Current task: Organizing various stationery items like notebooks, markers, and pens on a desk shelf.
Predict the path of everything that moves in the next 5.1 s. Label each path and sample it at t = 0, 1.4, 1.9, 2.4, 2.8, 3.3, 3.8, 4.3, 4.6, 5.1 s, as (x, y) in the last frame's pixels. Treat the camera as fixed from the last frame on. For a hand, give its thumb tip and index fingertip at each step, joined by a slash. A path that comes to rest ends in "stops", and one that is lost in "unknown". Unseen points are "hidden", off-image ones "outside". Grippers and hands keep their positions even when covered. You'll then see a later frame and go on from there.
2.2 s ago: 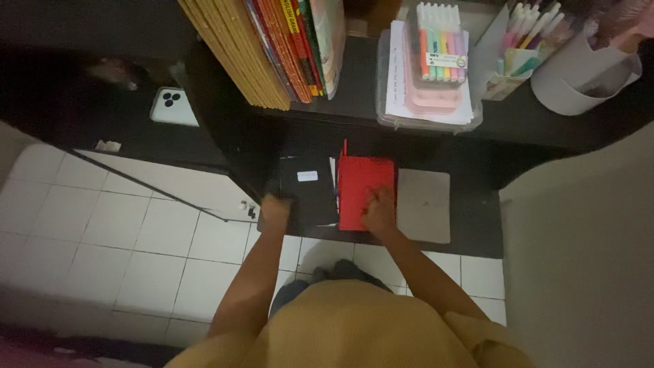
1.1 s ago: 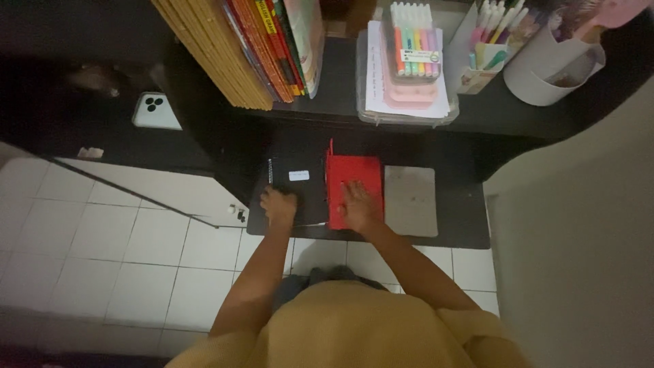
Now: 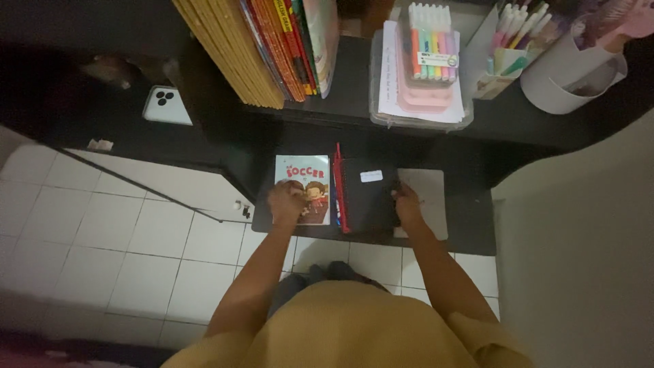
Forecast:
black spiral notebook with white label: (369, 194) (361, 207) stops
soccer cartoon book: (304, 189) (287, 127) (193, 82) (187, 75) (215, 49) (239, 13) (288, 2) outside (258, 5) hidden
left hand: (299, 200)/(293, 194) (260, 156)/(273, 137) (221, 157)/(208, 125) (224, 147)/(214, 111) (236, 118)/(221, 80) (253, 100)/(238, 57) (298, 86)/(285, 58) (282, 79)/(274, 78) (284, 95)/(281, 89) (284, 119)/(285, 113)
right hand: (393, 192)/(395, 180) (334, 120)/(333, 97) (281, 10)/outside (289, 7)/outside (318, 3)/outside outside outside (294, 91)/(322, 29) (290, 104)/(318, 33) (295, 101)/(325, 40)

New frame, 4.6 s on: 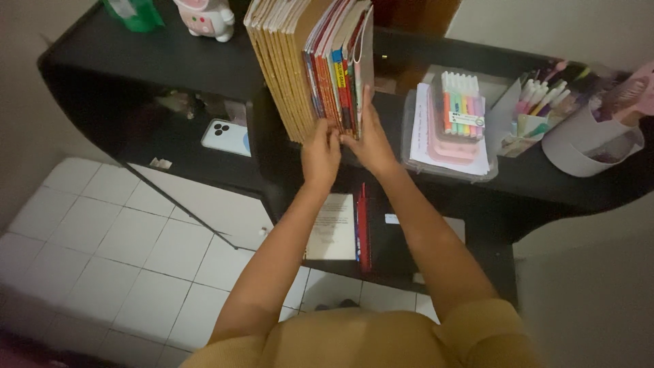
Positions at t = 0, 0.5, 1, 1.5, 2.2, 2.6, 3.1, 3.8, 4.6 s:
white spiral notebook: (332, 227) (332, 227) (335, 220) (338, 220) (336, 210) (363, 136) (383, 81) (380, 62) (383, 78)
left hand: (335, 132)/(333, 126) (332, 151)/(333, 146) (325, 228)/(312, 213) (324, 225)/(322, 227) (316, 219)/(320, 202) (350, 164)/(350, 153) (375, 121)/(369, 107) (366, 149)/(361, 121) (376, 229)/(370, 210)
right hand: (337, 140)/(370, 85) (341, 137)/(373, 91) (339, 232)/(346, 207) (347, 237)/(351, 232) (363, 206)/(356, 202) (387, 159)/(422, 126) (354, 150)/(362, 119) (365, 135)/(382, 105) (399, 230)/(412, 210)

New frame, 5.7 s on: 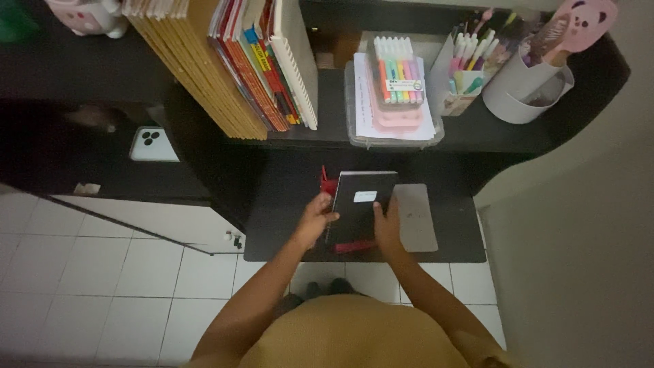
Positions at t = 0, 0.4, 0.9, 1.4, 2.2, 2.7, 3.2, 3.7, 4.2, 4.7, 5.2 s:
black spiral notebook with white label: (362, 208) (321, 173) (302, 65) (272, 55) (267, 65) stops
red hardcover notebook with ribbon: (331, 190) (331, 190) (331, 190) (331, 190) (331, 190) (351, 213) (351, 210) (340, 211) (322, 112) (315, 47) (305, 47)
left hand: (336, 215)/(335, 204) (292, 189)/(283, 179) (315, 111)/(302, 95) (305, 122)/(296, 89) (318, 163)/(314, 139) (339, 221)/(330, 209) (339, 215)/(331, 208) (311, 226)/(311, 210) (307, 168)/(294, 134) (321, 105)/(301, 79) (315, 131)/(308, 95)
right hand: (374, 202)/(391, 193) (350, 168)/(380, 141) (311, 136)/(329, 99) (312, 116)/(317, 89) (322, 158)/(322, 128) (366, 213)/(364, 200) (366, 218)/(366, 210) (364, 202)/(359, 198) (334, 165)/(369, 121) (315, 122)/(330, 89) (309, 121)/(326, 87)

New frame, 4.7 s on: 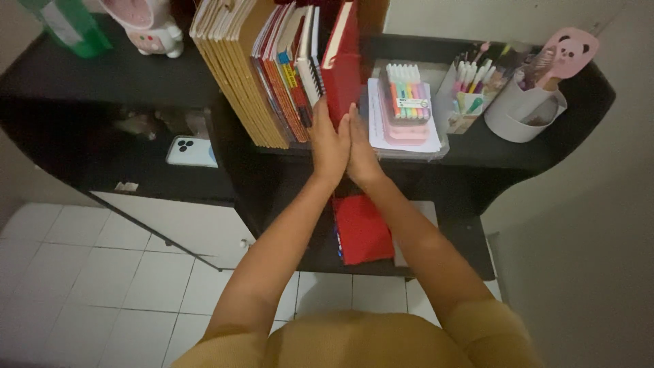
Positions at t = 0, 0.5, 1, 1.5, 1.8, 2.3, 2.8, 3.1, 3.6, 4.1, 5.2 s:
red hardcover notebook with ribbon: (342, 66) (332, 66) (326, 66) (335, 74) stops
left hand: (346, 115)/(329, 92) (339, 137)/(335, 105) (336, 147)/(336, 120) (338, 159)/(336, 135) (341, 161)/(339, 137) (385, 162)/(374, 128) (382, 161)/(374, 131) (383, 159)/(374, 129) (383, 162)/(374, 129) (380, 200)/(376, 168) (349, 228)/(342, 226)
right hand: (338, 131)/(353, 104) (333, 131)/(349, 102) (327, 128)/(347, 103) (341, 123)/(356, 98) (346, 131)/(361, 105) (440, 154)/(454, 132) (449, 148)/(464, 132) (437, 140)/(458, 125) (423, 153)/(447, 135) (382, 198)/(398, 171) (378, 237)/(383, 226)

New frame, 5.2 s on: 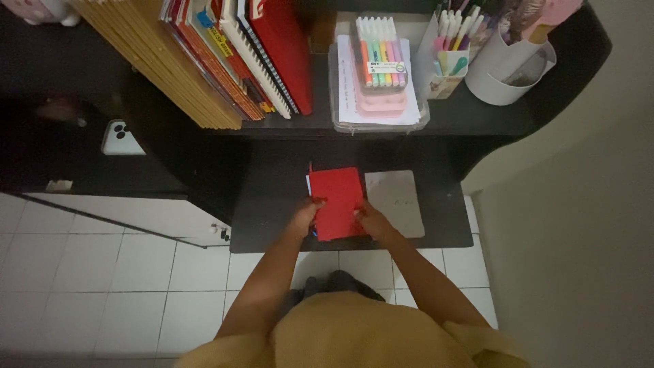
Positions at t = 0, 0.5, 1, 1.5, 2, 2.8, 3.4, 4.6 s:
red hardcover notebook with ribbon: (282, 53) (282, 53) (282, 53) (282, 53) (282, 53) (282, 53) (246, 21) (250, 31)
red hardcover notebook with ribbon: (338, 203) (330, 203) (301, 169) (289, 34) (271, 25) (274, 29) (266, 23) (267, 30)
left hand: (325, 202)/(318, 198) (323, 203)/(318, 188) (286, 195)/(284, 171) (302, 88)/(280, 57) (290, 99)/(269, 61) (295, 114)/(274, 84) (268, 95)/(228, 61) (205, 106)/(147, 86)
right hand: (353, 210)/(359, 196) (335, 210)/(344, 193) (311, 192)/(339, 156) (294, 126)/(312, 69) (296, 75)/(286, 68) (296, 96)/(310, 59) (284, 93)/(297, 51) (262, 110)/(291, 50)

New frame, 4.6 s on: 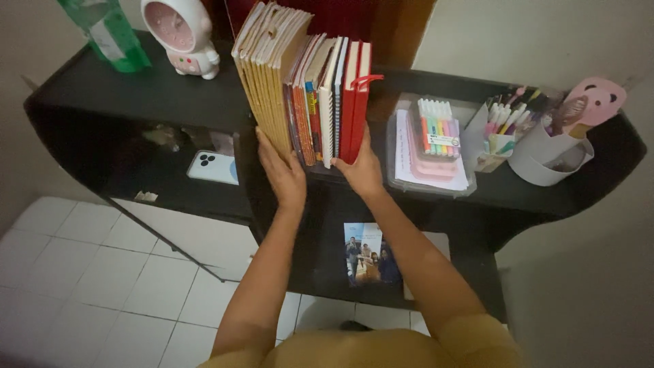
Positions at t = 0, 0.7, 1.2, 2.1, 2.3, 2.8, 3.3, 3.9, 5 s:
blue notebook with photo cover: (370, 255) (370, 255) (370, 255) (370, 255) (370, 255) (370, 255) (367, 251) (367, 254) (351, 247)
left hand: (292, 151)/(257, 129) (300, 165)/(279, 139) (320, 179)/(299, 151) (338, 176)/(324, 139) (349, 170)/(342, 136) (381, 179)/(385, 151) (365, 250)/(365, 226) (354, 254)/(343, 256) (412, 265)/(395, 252)
right hand: (333, 161)/(369, 118) (328, 165)/(369, 121) (331, 157)/(367, 115) (335, 159)/(374, 113) (336, 152)/(379, 104) (362, 150)/(391, 121) (370, 246)/(378, 222) (384, 264)/(390, 260) (427, 259)/(433, 251)

